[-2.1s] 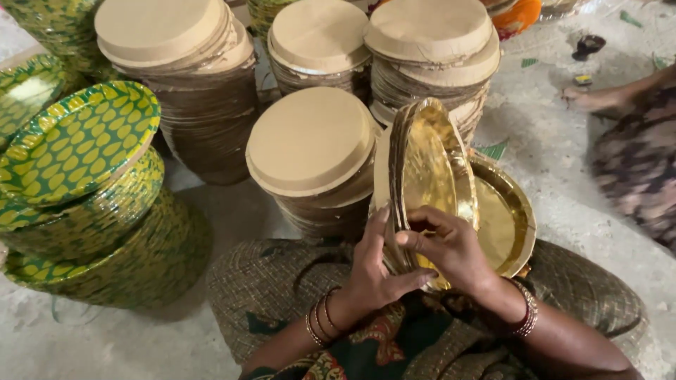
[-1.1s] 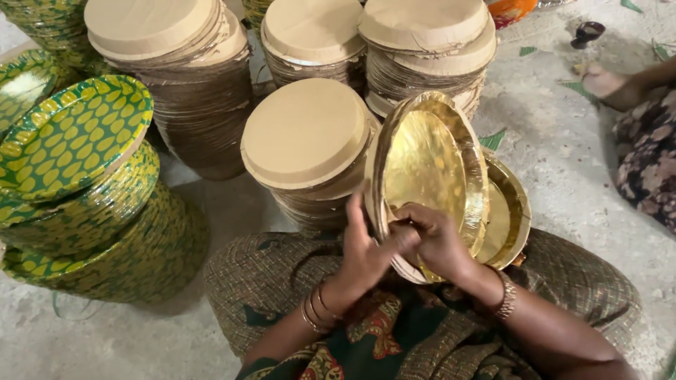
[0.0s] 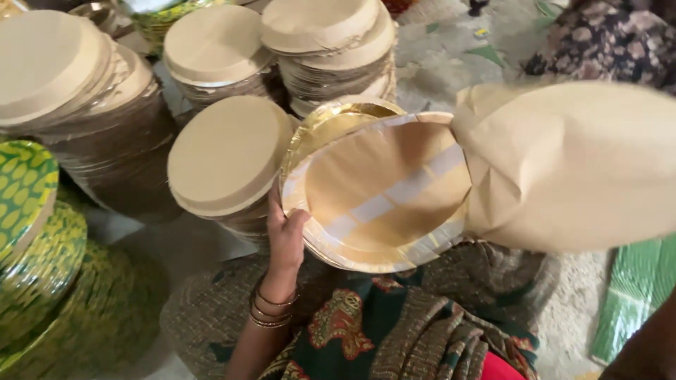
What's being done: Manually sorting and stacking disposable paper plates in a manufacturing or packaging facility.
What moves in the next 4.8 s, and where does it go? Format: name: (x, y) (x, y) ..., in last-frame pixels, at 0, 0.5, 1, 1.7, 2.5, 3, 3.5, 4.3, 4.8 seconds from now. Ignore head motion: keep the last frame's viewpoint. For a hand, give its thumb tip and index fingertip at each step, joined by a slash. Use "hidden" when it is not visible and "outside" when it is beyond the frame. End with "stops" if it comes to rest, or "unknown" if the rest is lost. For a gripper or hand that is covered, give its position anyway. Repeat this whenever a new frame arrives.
small stack of gold plates: (340, 132) (344, 135) (338, 126) (321, 163) (366, 143) (355, 147) (357, 137) (343, 131) (321, 174)
gold foil paper plate: hidden hidden (600, 166) (451, 195) (425, 241) (552, 220) (642, 206) (569, 279) (569, 279)
taped tan paper plate: (378, 195) (385, 202) (385, 190) (370, 179) (355, 258) (396, 244) (391, 228) (396, 221) (497, 126)
left hand: (306, 213)/(286, 171) (306, 211)/(286, 163) (312, 213)/(290, 164) (309, 183)/(301, 143) (331, 194)/(300, 152) (316, 205)/(301, 161) (315, 199)/(302, 171) (316, 200)/(304, 172) (256, 197)/(249, 179)

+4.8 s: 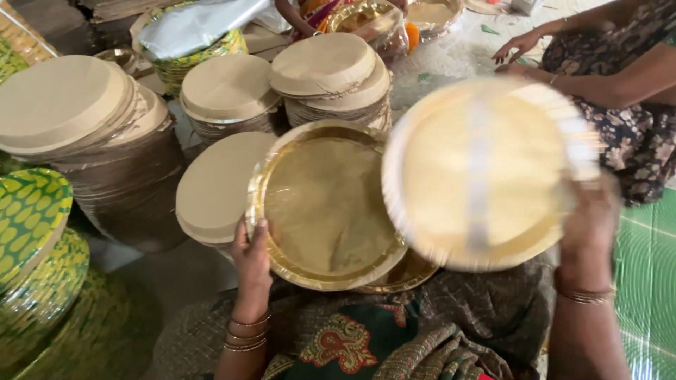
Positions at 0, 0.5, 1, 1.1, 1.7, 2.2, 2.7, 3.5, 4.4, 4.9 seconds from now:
small stack of gold plates: (330, 206) (394, 221) (400, 244) (399, 246) (460, 186) (452, 142) stops
thick stack of gold plates: (401, 277) (401, 277) (401, 277) (401, 277) (401, 277) (401, 277) (383, 223) (383, 203) (367, 198) (369, 205)
left hand: (265, 223)/(259, 206) (308, 223)/(308, 210) (321, 230)/(324, 216) (323, 236)/(324, 220) (313, 231)/(314, 218) (293, 252)/(293, 246) (332, 251)/(333, 241) (343, 232)/(365, 229) (339, 232)/(352, 230) (339, 233)/(352, 233)
right hand: (567, 186)/(574, 176) (505, 219)/(490, 205) (503, 233)/(469, 241) (495, 225)/(463, 230) (527, 198)/(526, 186) (447, 173)/(444, 182) (441, 165)/(433, 177) (443, 169)/(431, 147) (404, 214)/(409, 171) (412, 219)/(413, 176)

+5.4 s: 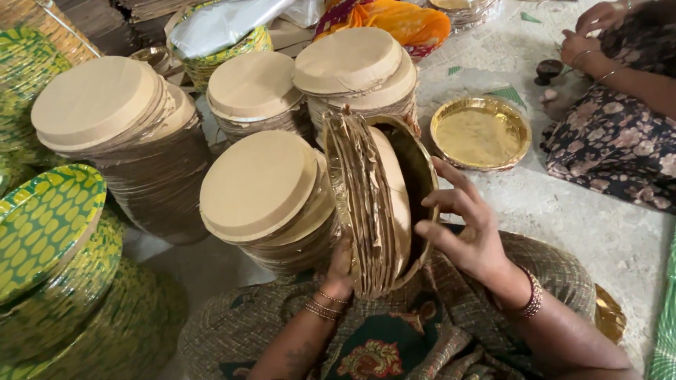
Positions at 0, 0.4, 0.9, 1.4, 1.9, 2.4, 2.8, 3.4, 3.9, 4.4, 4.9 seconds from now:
thick stack of gold plates: (378, 204) (380, 203) (375, 199) (376, 197) (370, 196) (374, 197) (377, 198) (368, 199) (349, 212) (348, 209) (357, 207)
left hand: (352, 233)/(373, 224) (360, 258)/(373, 228) (356, 237)/(372, 230) (352, 227)/(379, 227) (354, 233)/(367, 251) (362, 233)/(373, 232) (344, 224)/(369, 217) (339, 221)/(354, 206) (329, 226)/(342, 208) (307, 252)/(321, 234) (331, 219)/(342, 205)
right hand: (422, 229)/(428, 202) (407, 243)/(425, 201) (403, 238)/(420, 217) (407, 237)/(414, 216) (391, 242)/(413, 218) (392, 244)/(420, 219) (418, 236)/(427, 211) (427, 239)/(418, 229) (406, 259)/(421, 232) (376, 287)/(396, 245) (387, 271)/(408, 239)

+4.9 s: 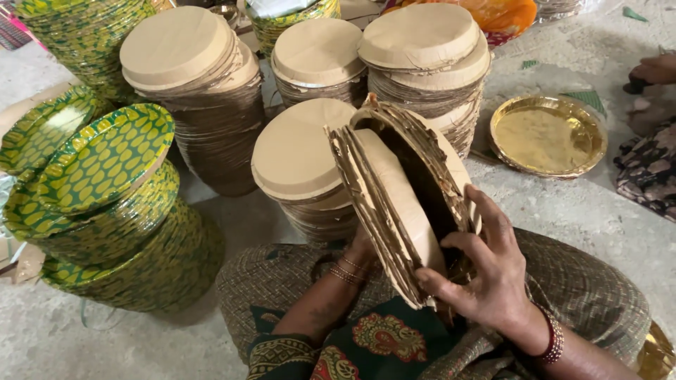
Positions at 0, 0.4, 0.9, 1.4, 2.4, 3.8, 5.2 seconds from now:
thick stack of gold plates: (401, 201) (410, 205) (421, 197) (451, 198) (434, 226) (435, 206) (432, 208)
left hand: (367, 206)/(381, 194) (377, 201)/(390, 189) (374, 201)/(383, 189) (388, 203)/(393, 192) (392, 223)/(376, 197) (378, 223)/(375, 193) (395, 233)/(380, 193)
right hand: (421, 271)/(449, 243) (457, 256)/(483, 230) (504, 242)/(516, 176) (511, 207)/(557, 167) (648, 189)/(667, 177) (389, 266)/(400, 245) (406, 246)/(402, 244)

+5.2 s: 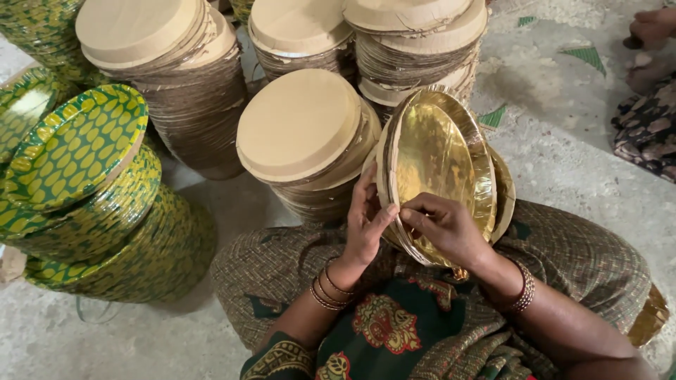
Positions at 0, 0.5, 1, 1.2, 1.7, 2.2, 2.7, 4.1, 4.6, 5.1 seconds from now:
thick stack of gold plates: (431, 177) (433, 176) (434, 177) (435, 176) (433, 169) (436, 171) (439, 168) (442, 167) (377, 131) (409, 174)
gold foil paper plate: (441, 171) (444, 170) (446, 171) (447, 170) (442, 166) (445, 166) (447, 163) (456, 164) (559, 161) outside
taped tan paper plate: hidden hidden hidden hidden hidden hidden hidden hidden (430, 181) (568, 204)
left hand: (392, 205)/(376, 164) (394, 205)/(376, 165) (395, 205)/(376, 164) (397, 207)/(377, 164) (401, 190)/(375, 151) (408, 187)/(379, 148) (408, 184)/(379, 146) (413, 207)/(382, 148) (366, 198)/(356, 160) (362, 193)/(352, 160)
right hand: (404, 218)/(400, 216) (404, 225)/(399, 217) (408, 222)/(400, 220) (410, 219)/(400, 218) (411, 238)/(416, 220) (420, 221)/(415, 223) (416, 212)/(416, 228) (424, 207)/(420, 205) (638, 156)/(642, 149) outside

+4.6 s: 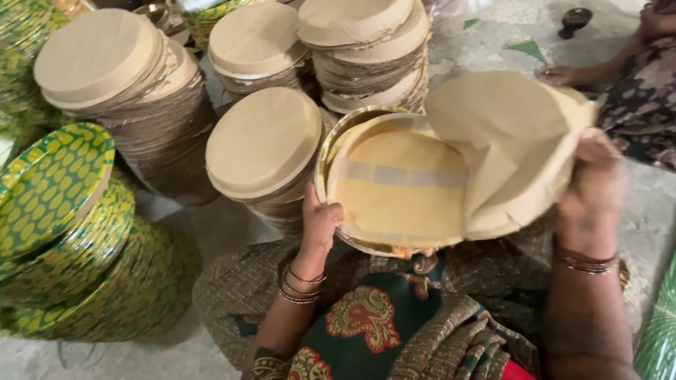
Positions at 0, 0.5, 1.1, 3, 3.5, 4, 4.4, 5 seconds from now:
thick stack of gold plates: (343, 142) (380, 180) (398, 181) (364, 228) (369, 230) (361, 191) (377, 146) (444, 163)
gold foil paper plate: (509, 153) outside outside outside (597, 225) (602, 225) (612, 225) (612, 225)
taped tan paper plate: (399, 185) (524, 192) (582, 131) (402, 162) (409, 162) (463, 155) (593, 73) hidden
left hand: (340, 208)/(327, 172) (337, 203)/(324, 173) (345, 181)/(335, 166) (340, 195)/(330, 171) (342, 193)/(330, 169) (339, 192)/(328, 176) (307, 175)/(306, 162) (359, 165)/(359, 147)
right hand: (579, 141)/(581, 134) outside (631, 12)/(620, 7) outside (556, 240)/(564, 225) (557, 124)/(560, 123) (674, 130)/(670, 107) (552, 167)/(517, 166)

